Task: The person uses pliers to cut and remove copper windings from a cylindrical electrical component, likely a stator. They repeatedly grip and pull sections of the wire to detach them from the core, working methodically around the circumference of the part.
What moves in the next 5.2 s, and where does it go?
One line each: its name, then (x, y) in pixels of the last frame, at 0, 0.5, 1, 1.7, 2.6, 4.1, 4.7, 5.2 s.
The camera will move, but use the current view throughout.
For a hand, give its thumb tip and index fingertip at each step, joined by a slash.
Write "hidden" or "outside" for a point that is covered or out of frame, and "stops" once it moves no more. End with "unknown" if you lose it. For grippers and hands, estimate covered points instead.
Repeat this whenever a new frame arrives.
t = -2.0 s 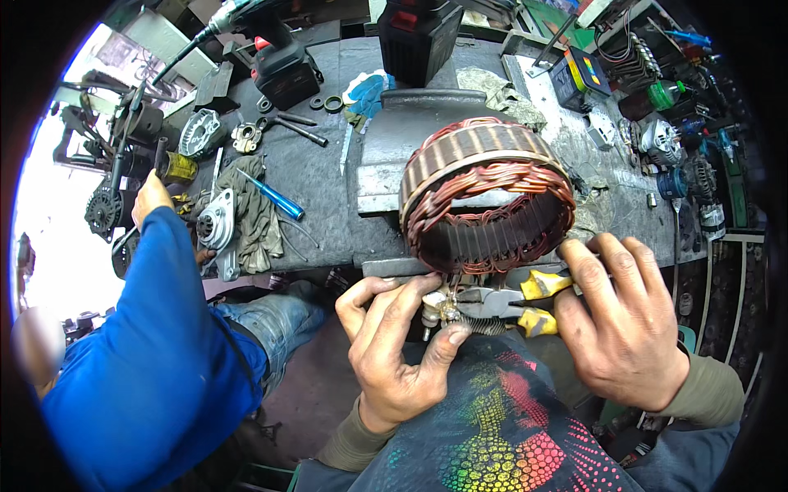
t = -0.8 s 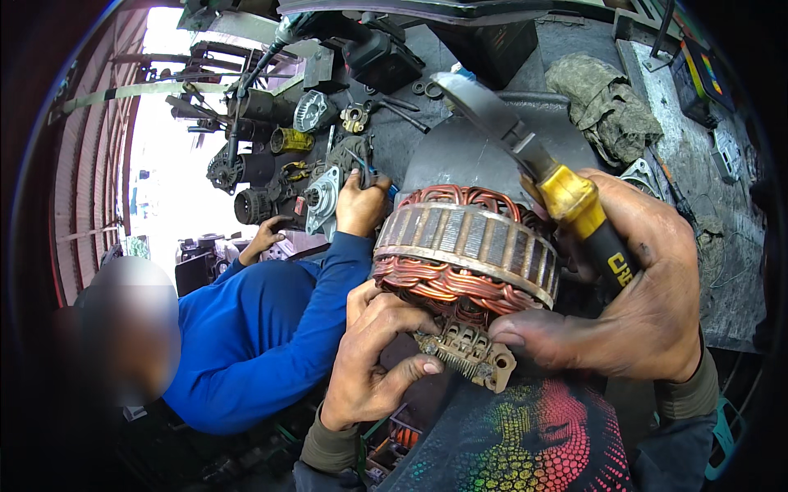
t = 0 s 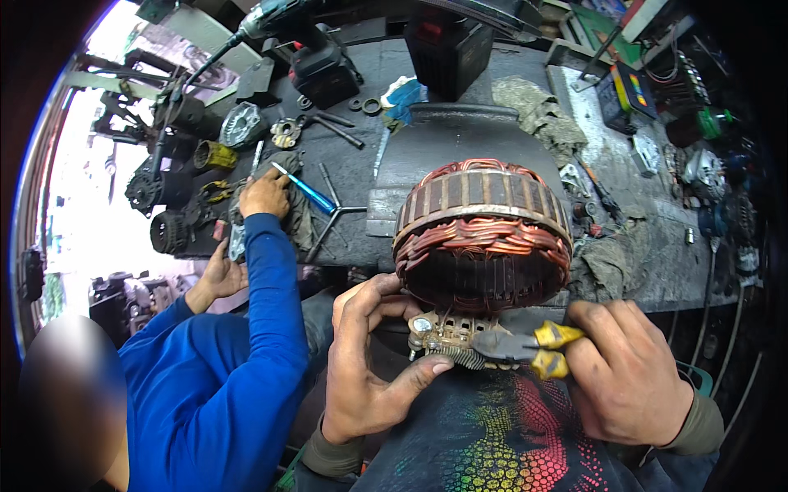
copper-wound stator with attached rectifier: (483, 236) (496, 234) (484, 240) (486, 254) (512, 237) (519, 247) stops
yellow and black cutting pliers: (547, 348) (524, 340) (511, 341) (504, 356) (514, 340) (525, 352) (524, 344) (521, 340)
left hand: (448, 363)/(388, 276) (455, 362)/(398, 272) (326, 284)/(371, 199) (412, 266)/(377, 212) (457, 350)/(421, 314) (465, 367)/(429, 295) (463, 364)/(429, 286) (462, 362)/(427, 285)
right hand: (570, 385)/(583, 359) (553, 370)/(565, 346) (541, 374)/(557, 351) (525, 403)/(544, 376) (522, 383)/(546, 361) (529, 395)/(549, 378) (524, 392)/(514, 366) (523, 386)/(511, 360)

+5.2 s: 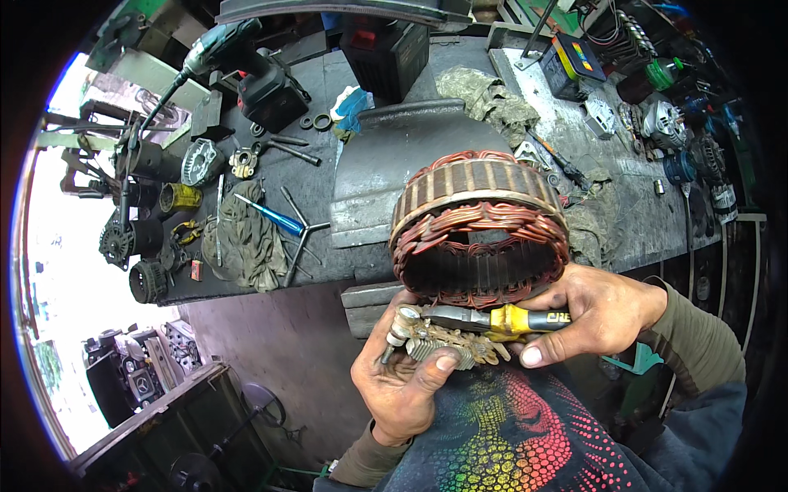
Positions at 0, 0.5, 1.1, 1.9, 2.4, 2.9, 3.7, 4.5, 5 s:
copper-wound stator with attached rectifier: (480, 230) (474, 223) (458, 222) (410, 246) (408, 243) (405, 251) (466, 212) (443, 237) (467, 243)
yellow and black cutting pliers: (505, 321) (495, 324) (546, 155) (452, 170) (451, 166) (444, 175) (544, 146) (599, 285) (527, 343)
left hand: (450, 354)/(402, 286) (445, 346)/(400, 282) (450, 347)/(391, 288) (433, 390)/(391, 318) (430, 386)/(398, 342) (429, 379)/(405, 353) (456, 322)/(424, 292) (424, 362)/(367, 331) (449, 374)/(372, 342)
right hand: (516, 365)/(500, 342) (528, 358)/(541, 337) (512, 260)/(533, 170) (472, 257)/(473, 181) (471, 252)/(486, 190) (471, 258)/(484, 193) (512, 194)/(519, 149) (595, 330)/(613, 282) (573, 392)/(565, 346)

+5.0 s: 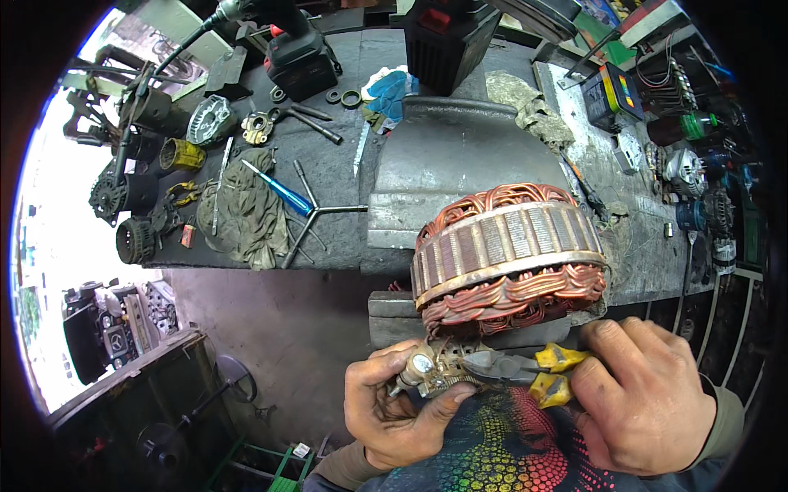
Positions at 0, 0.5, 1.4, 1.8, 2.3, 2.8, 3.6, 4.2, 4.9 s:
copper-wound stator with attached rectifier: (508, 263) (502, 258) (437, 331) (443, 322) (440, 317) (463, 323) (450, 298) (490, 290) (489, 305)
yellow and black cutting pliers: (549, 373) (623, 364) (463, 206) (470, 201) (464, 196) (533, 224) (599, 211) (651, 360) (549, 389)
left hand: (469, 395)/(392, 353) (458, 391)/(390, 343) (294, 386)/(327, 369) (288, 389)/(325, 367) (290, 389)/(316, 354) (289, 370)/(326, 357) (416, 405)/(371, 356) (447, 400)/(389, 371) (456, 408)/(394, 381)
right hand: (583, 423)/(588, 381) (591, 404)/(642, 343) (495, 273)/(498, 220) (497, 268)/(506, 217) (497, 265)/(498, 204) (527, 294)/(552, 235) (519, 343)/(546, 172) (589, 403)/(634, 348) (552, 437)/(580, 388)

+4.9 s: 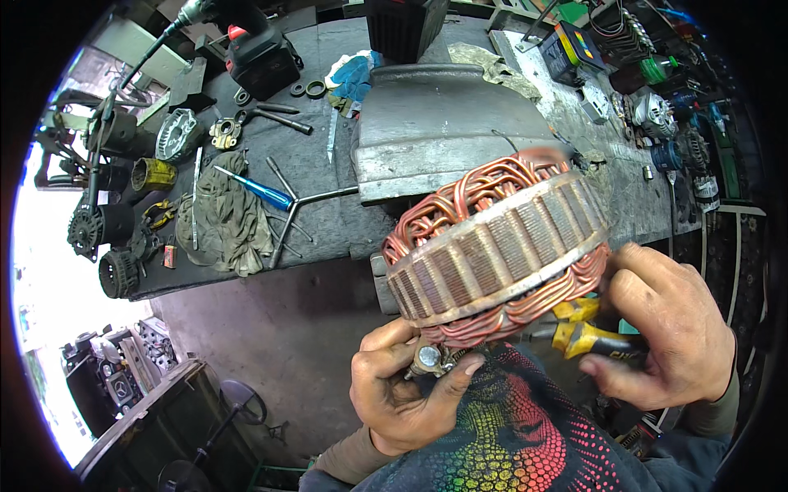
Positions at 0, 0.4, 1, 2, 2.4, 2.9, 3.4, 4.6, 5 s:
copper-wound stator with attached rectifier: (495, 248) (490, 247) (506, 248) (528, 276) (543, 283) (551, 301) (562, 308) (548, 288) (556, 295)
yellow and black cutting pliers: (574, 327) (576, 305) (576, 323) (583, 368) (578, 373) (592, 375) (588, 391) (588, 374) (577, 394)
left hand: (483, 367)/(411, 349) (494, 364)/(424, 355) (501, 357)/(441, 354) (505, 379)/(504, 345) (503, 390)/(505, 354) (489, 396)/(507, 358) (493, 398)/(509, 359) (501, 389)/(508, 337) (503, 393)/(514, 342)
right hand: (590, 377)/(605, 318) (629, 341)/(648, 200) (732, 228)/(692, 226) (743, 332)/(681, 251) (720, 346)/(683, 226) (696, 333)/(672, 239) (693, 357)/(674, 280) (688, 382)/(696, 303) (692, 414)/(694, 331)

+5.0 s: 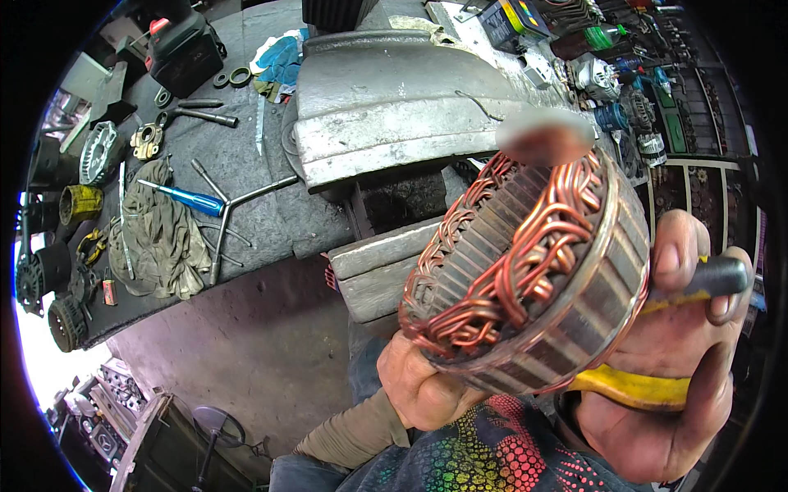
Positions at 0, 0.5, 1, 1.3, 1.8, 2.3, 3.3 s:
copper-wound stator with attached rectifier: (529, 264) (521, 262) (521, 260) (523, 262) (525, 260) (527, 251) (527, 248)
yellow and black cutting pliers: (609, 375) (621, 354) (613, 358) (617, 361) (614, 366) (597, 370) (608, 343)
left hand: (491, 374)/(494, 320) (506, 377)/(509, 305) (513, 380)/(515, 300) (513, 383)/(515, 300) (513, 376)/(515, 295) (491, 360)/(471, 333) (494, 358)/(464, 344)
right hand: (728, 370)/(714, 293) (743, 324)/(720, 274) (734, 319)/(713, 284) (731, 327)/(710, 282) (736, 318)/(713, 301) (740, 361)/(718, 330) (731, 306)/(708, 270)

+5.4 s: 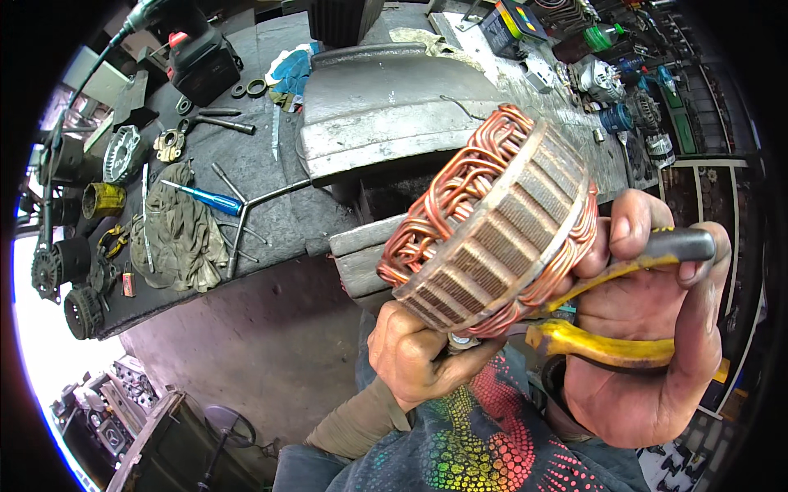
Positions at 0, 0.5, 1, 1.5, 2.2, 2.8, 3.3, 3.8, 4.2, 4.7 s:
copper-wound stator with attached rectifier: (492, 226) (496, 230) (503, 232) (493, 214) (446, 235) (425, 240) (433, 210) (447, 192) (475, 187) (498, 203)
yellow and black cutting pliers: (557, 325) (550, 321) (561, 322) (536, 373) (574, 286) (545, 264) (519, 265) (533, 289) (530, 303) (534, 297)
left hand: (494, 340)/(451, 320) (492, 347)/(473, 305) (487, 342)/(460, 294) (488, 312)/(449, 313) (484, 334)/(450, 283) (483, 321)/(428, 275) (471, 303)/(408, 312) (471, 310)/(407, 307) (476, 322)/(414, 302) (483, 315)/(423, 296)
right hand: (722, 297)/(691, 271) (649, 321)/(669, 228) (710, 289)/(681, 222) outside/(646, 434) (693, 252)/(669, 220) (628, 247)/(613, 206) (553, 306)/(546, 263) (556, 331)/(553, 297) (567, 345)/(559, 305) (576, 341)/(566, 310)

